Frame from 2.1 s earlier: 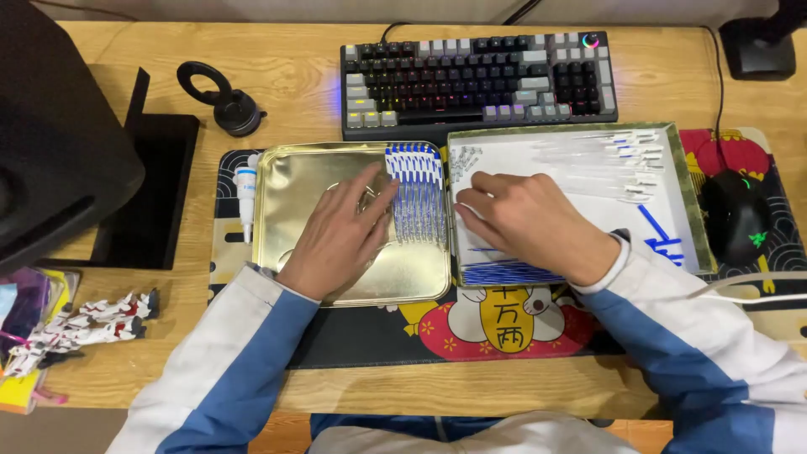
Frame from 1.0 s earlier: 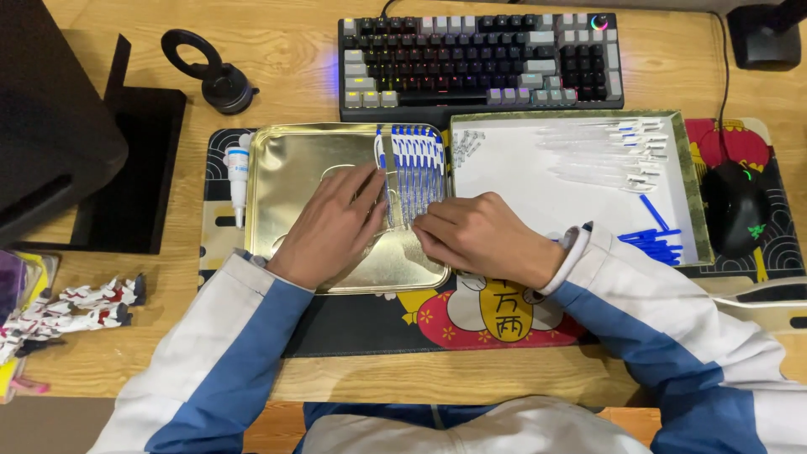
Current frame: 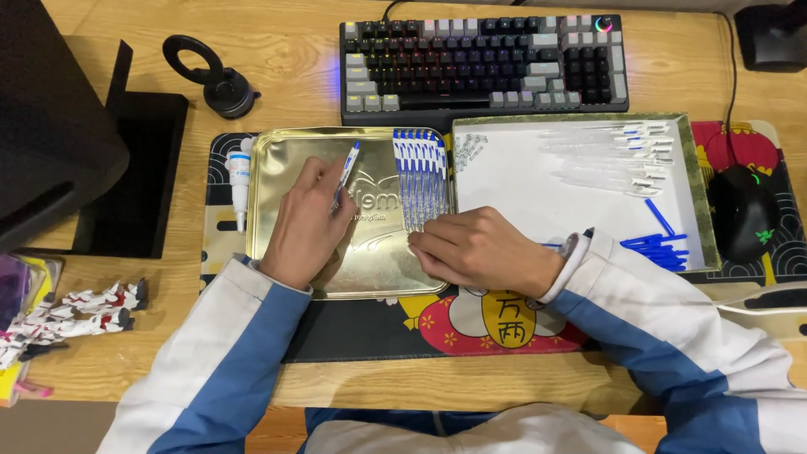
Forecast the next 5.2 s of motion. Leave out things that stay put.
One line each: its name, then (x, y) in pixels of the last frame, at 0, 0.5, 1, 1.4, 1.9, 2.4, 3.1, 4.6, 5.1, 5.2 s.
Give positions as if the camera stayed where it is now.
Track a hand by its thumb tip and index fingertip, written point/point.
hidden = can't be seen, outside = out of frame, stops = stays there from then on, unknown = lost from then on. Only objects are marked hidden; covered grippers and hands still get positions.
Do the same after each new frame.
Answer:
clear pen with white clip: (344, 178) (417, 202) (409, 198) (408, 198) (413, 206) (412, 201) (415, 198) (440, 240) stops
short blue pen plunger: hidden hidden hidden hidden hidden hidden hidden (652, 211) (670, 224) (668, 228)
left hand: (344, 195)/(349, 158) (404, 224)/(420, 190) (402, 219)/(410, 184) (397, 226)/(407, 186) (402, 235)/(411, 198) (398, 230)/(412, 193) (396, 227)/(412, 192) (397, 256)/(436, 231) (403, 255)/(437, 233) (407, 257)/(437, 233)
right hand: (415, 247)/(417, 248) (421, 254)/(399, 248) (415, 254)/(403, 251) (411, 256)/(413, 256) (414, 265)/(421, 266) (412, 255)/(417, 256) (440, 202)/(430, 220) (663, 222)/(646, 205) (666, 239)/(650, 226) (664, 241)/(646, 226)

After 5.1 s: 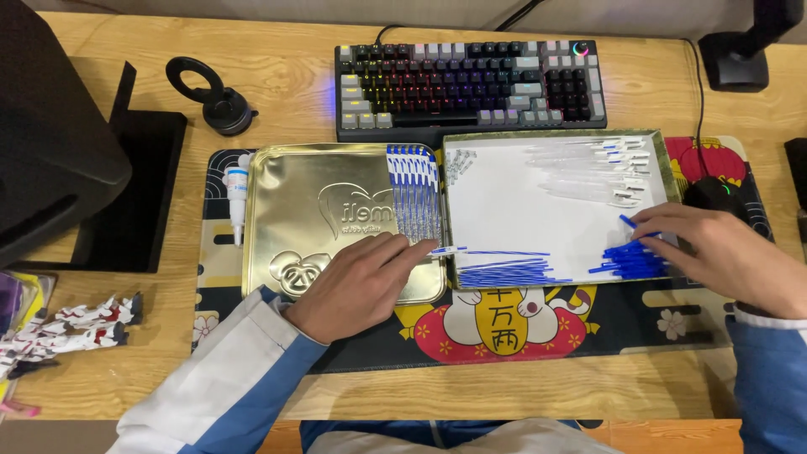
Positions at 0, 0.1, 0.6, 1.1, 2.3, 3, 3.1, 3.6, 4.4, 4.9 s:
clear pen with white clip: (438, 252) (438, 253) (442, 250) (475, 210) (448, 148) (455, 159) (467, 164) (564, 160) (614, 169) hidden
thin blue ink refill: hidden hidden hidden hidden (510, 256) (482, 230) (482, 230) (500, 212) hidden hidden
left hand: (399, 266)/(431, 244) (403, 267)/(431, 244) (407, 264)/(440, 241) (449, 204)/(468, 203) (413, 155)/(443, 143) (414, 164)/(451, 139) (423, 170)/(467, 141) (492, 262)/(495, 226) (497, 286)/(476, 281) (479, 236)/(469, 232)
right hand: (647, 248)/(632, 236) (646, 250)/(629, 236) (618, 252)/(611, 235) (499, 224)/(488, 211) (510, 228)/(502, 220) (473, 178)/(468, 165) (474, 177)/(469, 151) (586, 163)/(582, 150) (637, 175)/(644, 167) (514, 204)/(519, 200)

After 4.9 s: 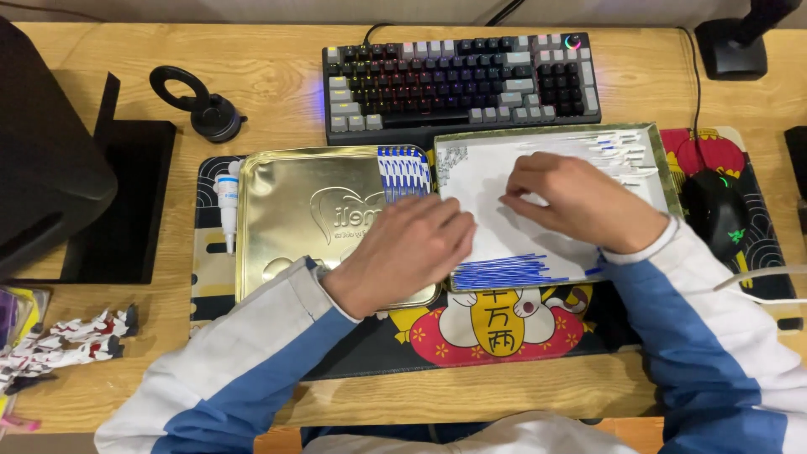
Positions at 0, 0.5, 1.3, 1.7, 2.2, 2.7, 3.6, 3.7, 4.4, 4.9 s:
clear pen with white clip: (383, 180) (383, 180) (383, 180) (381, 199) (377, 197) (359, 187) (414, 211) (421, 217) stops
left hand: (471, 240)/(461, 236) (377, 190)/(362, 167) (381, 201)/(380, 169) (389, 203)/(375, 176) (386, 202)/(377, 171) (368, 197)/(358, 167) (412, 220)/(431, 184) (415, 221)/(436, 185) (412, 236)/(422, 186) (412, 235)/(423, 187)
right hand: (508, 205)/(513, 200) (464, 225)/(473, 227) (460, 226)/(470, 228) (462, 226)/(470, 228) (461, 227)/(469, 228) (464, 222)/(474, 226) (421, 287)/(422, 288) (420, 279)/(423, 278) (412, 277)/(428, 276) (434, 253)/(461, 290)

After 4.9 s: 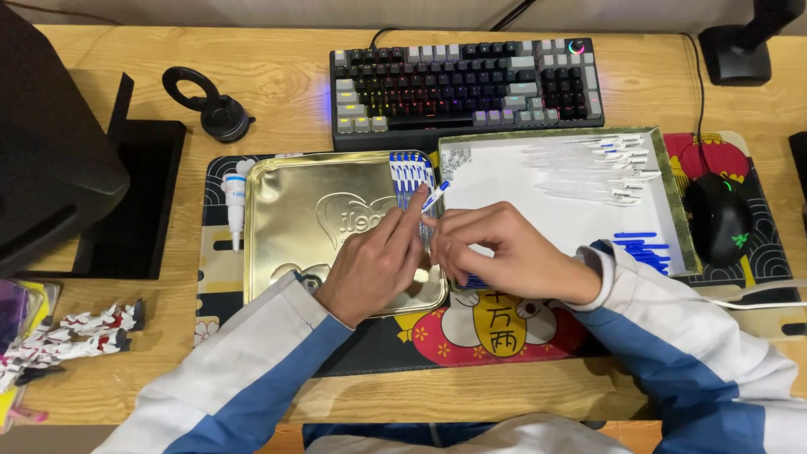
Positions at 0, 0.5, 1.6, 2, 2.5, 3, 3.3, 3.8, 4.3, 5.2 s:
clear pen with white clip: (429, 204) (428, 199) (463, 232) (462, 242) (467, 244) (451, 231) (459, 238) (468, 230) (447, 192) (432, 166)
short blue pen plunger: hidden hidden (479, 226) (502, 235) (498, 237) (573, 223) (622, 254) hidden hidden hidden
thin blue ink refill: hidden hidden hidden hidden hidden (478, 214) (488, 223) (486, 221) (479, 184) (492, 161)
left hand: (416, 234)/(427, 187) (414, 234)/(428, 185) (415, 242)/(463, 221) (421, 254)/(462, 232) (422, 259)/(465, 234) (421, 246)/(447, 222) (422, 254)/(455, 230) (424, 237)/(460, 225) (407, 199)/(440, 190) (397, 187)/(428, 160)
right hand: (437, 251)/(463, 287) (421, 258)/(443, 265) (491, 226)/(494, 251) (528, 240)/(518, 244) (504, 247)/(502, 248) (590, 238)/(562, 223) (648, 264)/(623, 251) (514, 256)/(501, 215) (515, 197)/(506, 192) (528, 187)/(520, 177)

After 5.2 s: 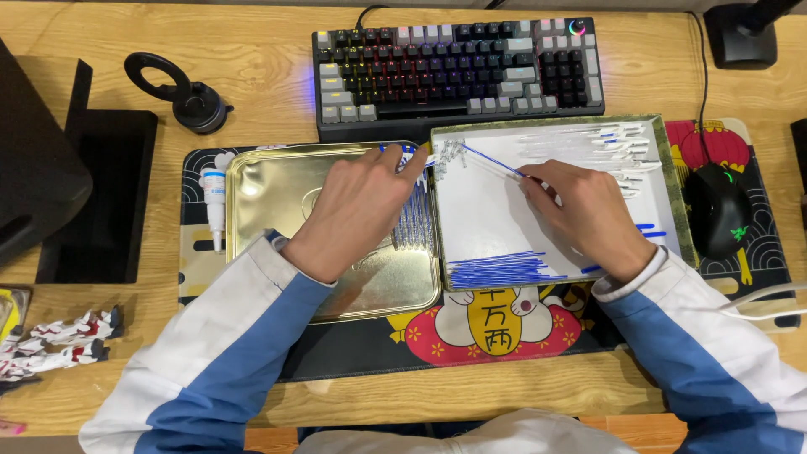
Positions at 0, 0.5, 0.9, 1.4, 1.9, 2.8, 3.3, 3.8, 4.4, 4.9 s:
clear pen with white clip: (426, 161) (426, 155) (437, 162) (461, 197) (555, 142) (598, 137) (589, 141) hidden hidden hidden
thin blue ink refill: (493, 160) (498, 241) (491, 261) (491, 261) (491, 261) (491, 261) (491, 261) hidden hidden hidden
left hand: (389, 184)/(422, 154) (378, 184)/(419, 144) (399, 184)/(431, 154) (422, 204)/(478, 150) (448, 187)/(473, 135) (433, 187)/(444, 157) (397, 185)/(402, 153) (330, 199)/(331, 180) (363, 222)/(375, 182) (376, 235)/(393, 198)
right hand: (528, 181)/(520, 170) (527, 249)/(513, 236) (472, 232)/(467, 191) (474, 210)/(464, 190) (577, 150)/(581, 141) (626, 148)/(624, 132) (604, 150)/(607, 133) (471, 202)/(467, 192) (459, 205)/(449, 189) (459, 204)/(449, 188)

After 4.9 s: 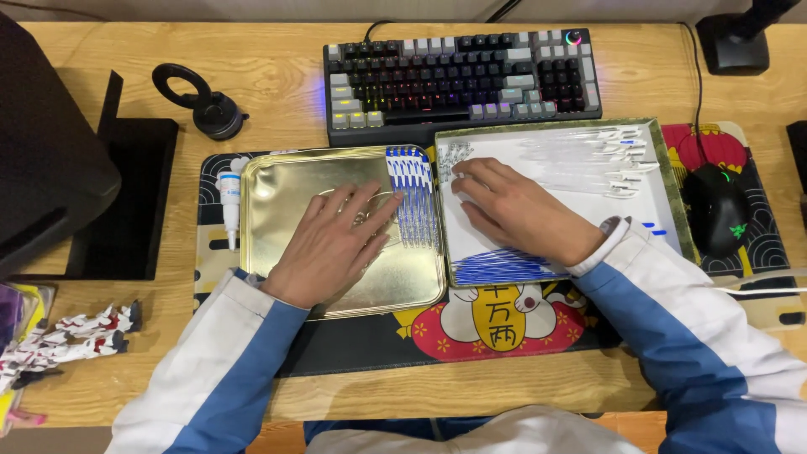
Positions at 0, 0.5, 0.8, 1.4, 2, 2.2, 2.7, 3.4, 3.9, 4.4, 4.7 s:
clear pen with white clip: (395, 190) (386, 182) (378, 180) (341, 188) (342, 194) (373, 208) (384, 215) (396, 215) (407, 223) (403, 212) (405, 214)
left hand: (384, 234)/(400, 199) (386, 237)/(392, 199) (384, 235)/(394, 192) (343, 207)/(339, 189) (343, 208)/(349, 189) (388, 218)/(379, 178) (384, 228)/(397, 193) (387, 240)/(404, 195) (394, 254)/(408, 210) (380, 256)/(401, 196) (376, 264)/(401, 198)
right hand: (462, 205)/(453, 190) (464, 205)/(455, 190) (463, 204)/(454, 189) (463, 205)/(453, 190) (444, 236)/(436, 234) (408, 281)/(408, 281) (406, 280)/(403, 280) (402, 283)/(404, 282) (402, 281)/(405, 281) (404, 281)/(408, 283) (401, 281)/(402, 277)

